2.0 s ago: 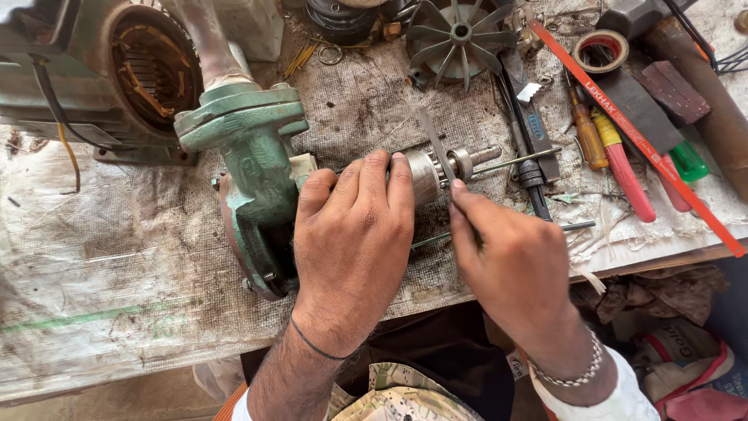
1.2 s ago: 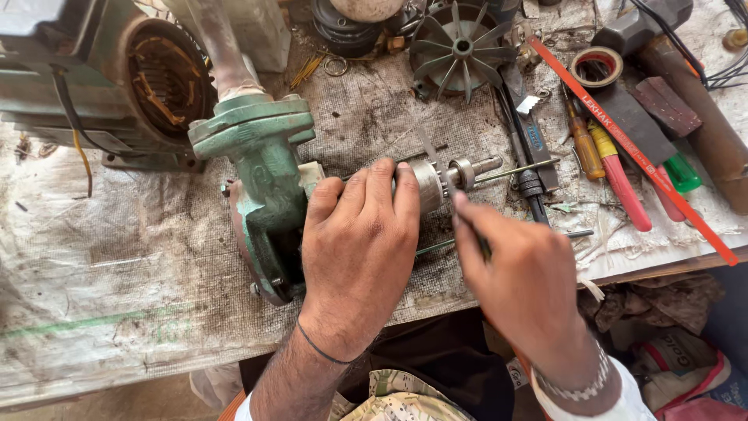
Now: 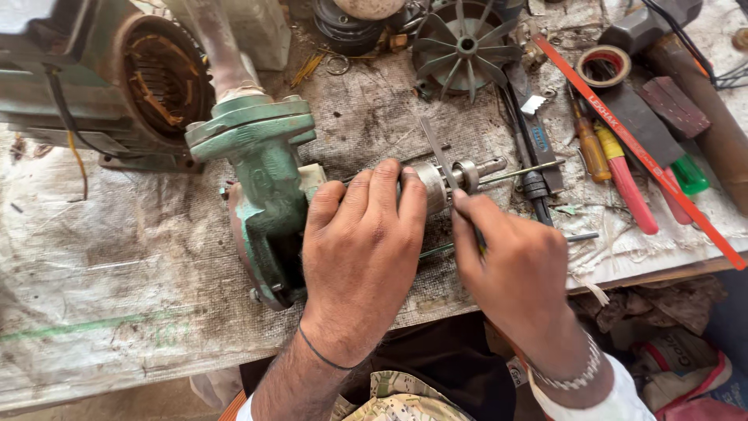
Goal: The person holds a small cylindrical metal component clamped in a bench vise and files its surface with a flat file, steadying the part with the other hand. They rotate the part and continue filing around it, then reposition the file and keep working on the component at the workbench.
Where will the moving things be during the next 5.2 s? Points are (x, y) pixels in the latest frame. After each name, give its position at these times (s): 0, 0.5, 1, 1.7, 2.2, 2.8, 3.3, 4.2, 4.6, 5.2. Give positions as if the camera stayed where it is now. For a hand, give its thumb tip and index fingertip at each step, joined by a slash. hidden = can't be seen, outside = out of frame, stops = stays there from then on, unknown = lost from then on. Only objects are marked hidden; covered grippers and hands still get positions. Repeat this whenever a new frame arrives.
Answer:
flat metal file with yellow-black handle: (453, 187) (465, 203) (454, 203) (460, 184) (458, 190) (460, 182) (461, 186) (472, 201) (456, 187) (451, 195)
left hand: (402, 212)/(402, 180) (401, 209)/(401, 180) (400, 210)/(403, 182) (400, 210)/(402, 185) (407, 208)/(409, 194) (407, 208)/(411, 197) (410, 216)/(412, 209) (411, 205)/(405, 194) (399, 208)/(397, 165) (394, 209)/(395, 161)

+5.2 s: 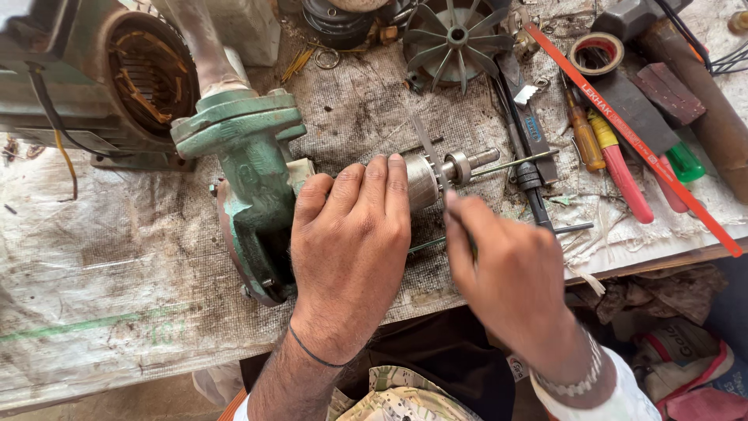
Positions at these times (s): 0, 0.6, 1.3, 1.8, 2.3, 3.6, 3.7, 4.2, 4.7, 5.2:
flat metal file with yellow-black handle: (446, 188) (445, 195) (453, 209) (450, 208) (452, 202) (454, 210) (462, 189) (466, 190) (467, 191) (451, 182)
right hand: (450, 219)/(452, 205) (448, 225)/(450, 209) (449, 230)/(451, 212) (452, 235)/(457, 227) (459, 241)/(460, 224) (451, 226)/(453, 210) (453, 215)/(455, 199) (468, 225)/(473, 201) (465, 230)/(470, 191) (455, 231)/(455, 190)

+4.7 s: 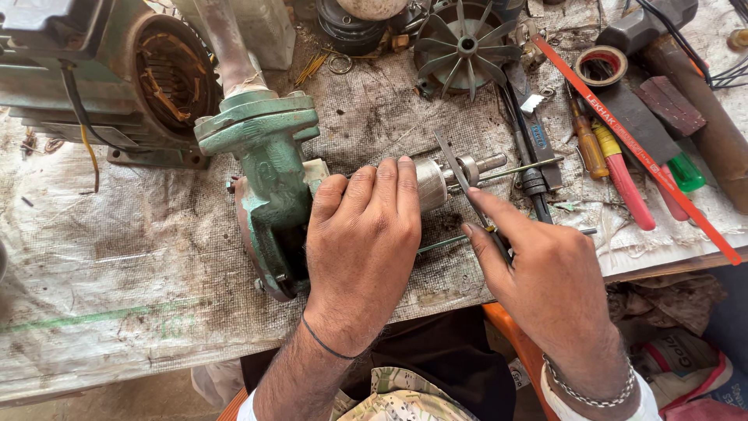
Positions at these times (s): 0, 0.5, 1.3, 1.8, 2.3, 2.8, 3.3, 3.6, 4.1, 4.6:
flat metal file with yellow-black handle: (471, 196) (456, 187) (470, 200) (467, 203) (447, 198) (447, 200) (465, 220) (464, 207) (449, 210) (446, 205)
right hand: (469, 234)/(474, 196) (459, 235)/(459, 195) (469, 229)/(466, 201) (467, 238)/(467, 207) (456, 245)/(451, 212) (453, 242)/(449, 209) (464, 247)/(457, 212) (463, 247)/(461, 213) (453, 249)/(449, 213) (455, 252)/(452, 222)

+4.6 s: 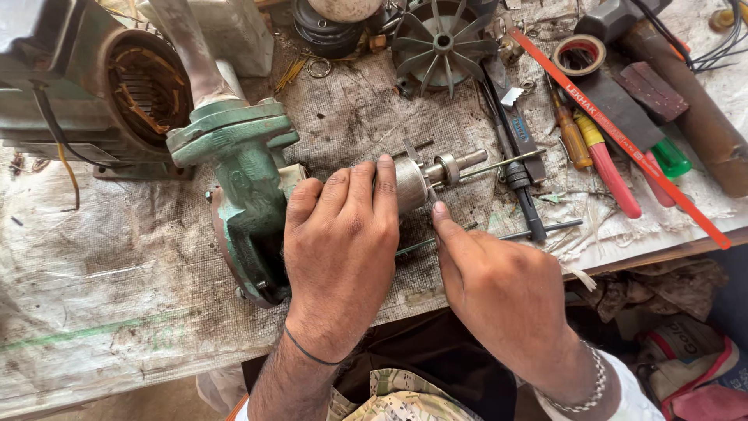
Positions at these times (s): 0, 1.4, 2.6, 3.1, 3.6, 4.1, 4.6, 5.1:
flat metal file with yellow-black handle: (436, 202) (447, 177) (441, 213) (443, 186) (439, 197) (442, 206) (441, 200) (439, 189)
right hand: (447, 249)/(444, 219) (454, 221)/(450, 188) (448, 248)/(442, 212) (449, 228)/(444, 199) (450, 246)/(442, 218) (447, 236)/(439, 200) stops

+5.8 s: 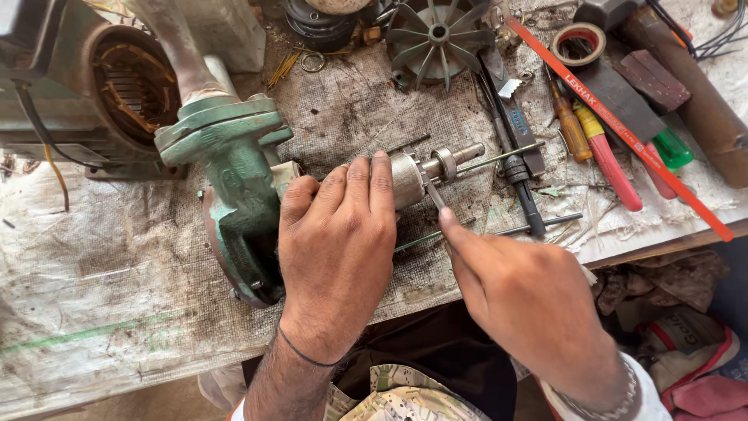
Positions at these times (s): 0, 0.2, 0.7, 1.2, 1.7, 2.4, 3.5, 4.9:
flat metal file with yellow-black handle: (443, 210) (432, 205) (427, 192) (439, 183) (437, 198) (446, 174) (474, 195) (464, 193)
right hand: (442, 245)/(432, 206) (443, 253)/(436, 211) (441, 245)/(433, 199) (443, 227)/(436, 193) (447, 234)/(440, 201) (449, 218)/(442, 183) (478, 219)/(484, 191) (468, 231)/(463, 195)

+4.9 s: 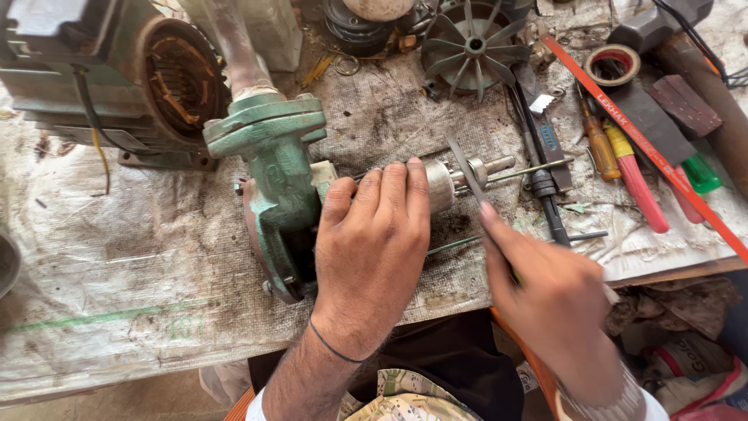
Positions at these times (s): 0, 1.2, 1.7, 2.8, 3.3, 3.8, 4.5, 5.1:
flat metal file with yellow-black handle: (484, 203) (472, 195) (474, 199) (464, 221) (469, 212) (461, 208) (458, 225) (465, 216)
right hand: (485, 242)/(484, 206) (478, 236)/(474, 205) (481, 237)/(476, 204) (471, 253)/(465, 218) (483, 259)/(472, 224) (470, 255)/(465, 217) (460, 263)/(454, 220) (468, 251)/(459, 212)

